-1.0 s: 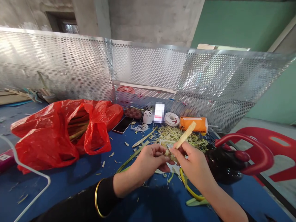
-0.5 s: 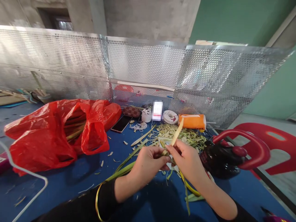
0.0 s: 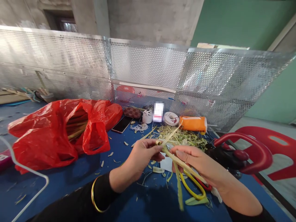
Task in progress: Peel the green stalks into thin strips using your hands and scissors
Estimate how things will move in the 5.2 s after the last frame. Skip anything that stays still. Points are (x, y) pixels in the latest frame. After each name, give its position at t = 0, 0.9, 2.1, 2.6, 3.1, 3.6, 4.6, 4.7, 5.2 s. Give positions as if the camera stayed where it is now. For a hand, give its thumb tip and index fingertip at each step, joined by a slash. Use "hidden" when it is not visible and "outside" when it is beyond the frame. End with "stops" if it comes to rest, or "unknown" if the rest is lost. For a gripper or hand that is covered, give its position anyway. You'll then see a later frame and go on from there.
pale green stalk split into thin strips: (163, 147) (163, 147) (166, 155) (173, 169) (175, 174) (166, 152) (158, 144) (158, 144) (161, 145)
left hand: (164, 146)/(165, 146) (166, 149)/(162, 147) (170, 159)/(165, 158) (172, 177)/(170, 172) (179, 182)/(177, 185) (171, 156)/(168, 157) (165, 144)/(162, 149) (166, 147)/(164, 149) (164, 146)/(164, 147)
right hand: (174, 151)/(169, 158) (184, 142)/(183, 144) (167, 154)/(169, 155) (170, 149)/(174, 155) (181, 137)/(181, 142) (180, 139)/(182, 151) (156, 162)/(153, 162) (155, 161)/(154, 166) (157, 175)/(160, 184)

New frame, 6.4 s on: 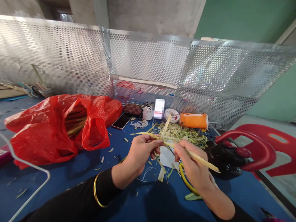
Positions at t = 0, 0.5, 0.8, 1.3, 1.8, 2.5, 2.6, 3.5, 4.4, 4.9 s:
pale green stalk split into thin strips: (162, 141) (166, 148) (170, 154) (173, 167) (173, 171) (174, 167) (173, 159) (170, 157) (168, 162) (167, 149)
left hand: (163, 141)/(161, 141) (167, 142)/(168, 150) (172, 155)/(170, 159) (175, 166)/(177, 173) (179, 170)/(174, 181) (177, 163)/(175, 175) (173, 154)/(174, 166) (174, 159)/(172, 165) (176, 168)/(174, 175) (167, 144)/(167, 152)
right hand: (175, 145)/(178, 159) (179, 135)/(176, 144) (171, 141)/(175, 151) (168, 152)/(167, 157) (168, 150)/(169, 154) (170, 143)/(169, 148) (176, 139)/(175, 146) (170, 143)/(175, 153) (166, 152)/(167, 156) (172, 151)/(175, 159)

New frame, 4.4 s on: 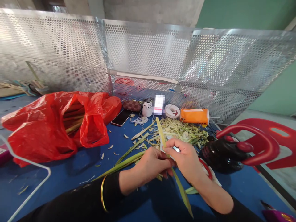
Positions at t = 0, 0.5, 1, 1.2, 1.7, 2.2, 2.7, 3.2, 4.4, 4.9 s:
pale green stalk split into thin strips: (168, 158) (167, 145) (165, 143) (169, 148) (167, 150) (157, 135) (160, 139) (162, 140) (160, 140) (158, 141)
left hand: (175, 163)/(174, 171) (166, 140)/(166, 148) (167, 143)/(165, 148) (173, 149)/(169, 155) (174, 153)/(171, 162) (161, 134)/(161, 136) (165, 141)/(164, 140) (167, 141)/(166, 141) (159, 136)/(163, 143) (163, 140)/(161, 144)
right hand: (165, 148)/(166, 152) (171, 147)/(175, 155) (169, 146)/(171, 155) (169, 138)/(170, 146) (168, 141)/(169, 147) (169, 142)/(167, 146) (162, 148)/(160, 155) (169, 145)/(169, 150) (166, 152)/(163, 150) (166, 149)/(165, 152)

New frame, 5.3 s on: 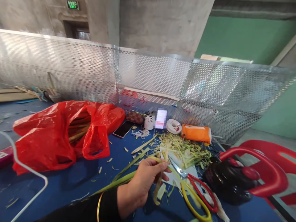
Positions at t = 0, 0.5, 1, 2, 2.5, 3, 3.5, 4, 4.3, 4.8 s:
pale green stalk split into thin strips: (165, 162) (165, 162) (168, 175) (164, 155) (172, 184) (166, 169) (157, 161) (157, 162) (160, 165) (167, 163)
left hand: (170, 164)/(168, 167) (169, 161)/(165, 162) (173, 185)/(175, 191) (163, 150)/(166, 158) (181, 185)/(180, 192) (173, 167)/(169, 179) (161, 153)/(165, 159) (162, 154)/(164, 159) (169, 160)/(166, 166) (166, 160)/(168, 162)

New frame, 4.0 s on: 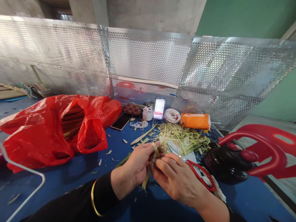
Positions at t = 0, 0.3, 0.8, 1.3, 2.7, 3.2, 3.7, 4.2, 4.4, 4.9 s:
pale green stalk split into thin strips: (155, 152) (158, 154) (165, 151) (166, 150) (167, 150) (166, 150) (167, 151) (166, 148) (166, 148) (166, 150)
left hand: (160, 143)/(162, 148) (167, 149)/(164, 154) (165, 149)/(166, 151) (170, 150)/(167, 151) (173, 158)/(172, 156) (167, 152)/(164, 149) (169, 154)/(165, 152) (167, 150)/(164, 149) (168, 152)/(165, 150) (171, 155)/(166, 154)
right hand: (157, 173)/(153, 170) (160, 170)/(154, 170) (168, 147)/(170, 155) (168, 146)/(170, 154) (170, 149)/(172, 154) (184, 163)/(173, 161) (184, 139)/(182, 142) (179, 149)/(182, 158) (177, 149)/(182, 158) (174, 151)/(178, 159)

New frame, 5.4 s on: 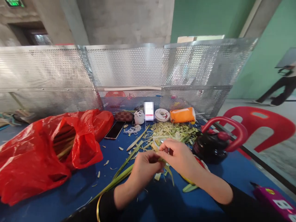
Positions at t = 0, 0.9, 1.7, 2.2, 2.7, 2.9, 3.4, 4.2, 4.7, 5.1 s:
pale green stalk split into thin strips: (160, 155) (168, 188) (159, 176) (164, 180) (151, 165) (151, 166) (151, 167) (156, 171) (155, 168) (163, 176)
left hand: (166, 163)/(165, 163) (176, 197)/(172, 193) (163, 177)/(161, 179) (171, 185)/(166, 188) (154, 164)/(154, 170) (157, 168)/(157, 174) (156, 166)/(157, 170) (161, 175)/(158, 175) (156, 168)/(154, 165) (163, 177)/(164, 185)
right hand: (161, 150)/(164, 155) (165, 157)/(169, 165) (170, 163)/(170, 166) (166, 165)/(170, 176) (152, 186)/(150, 187) (151, 186)/(151, 195) (149, 202)/(155, 217) (161, 177)/(165, 189) (164, 180)/(169, 194) (166, 167)/(167, 174)

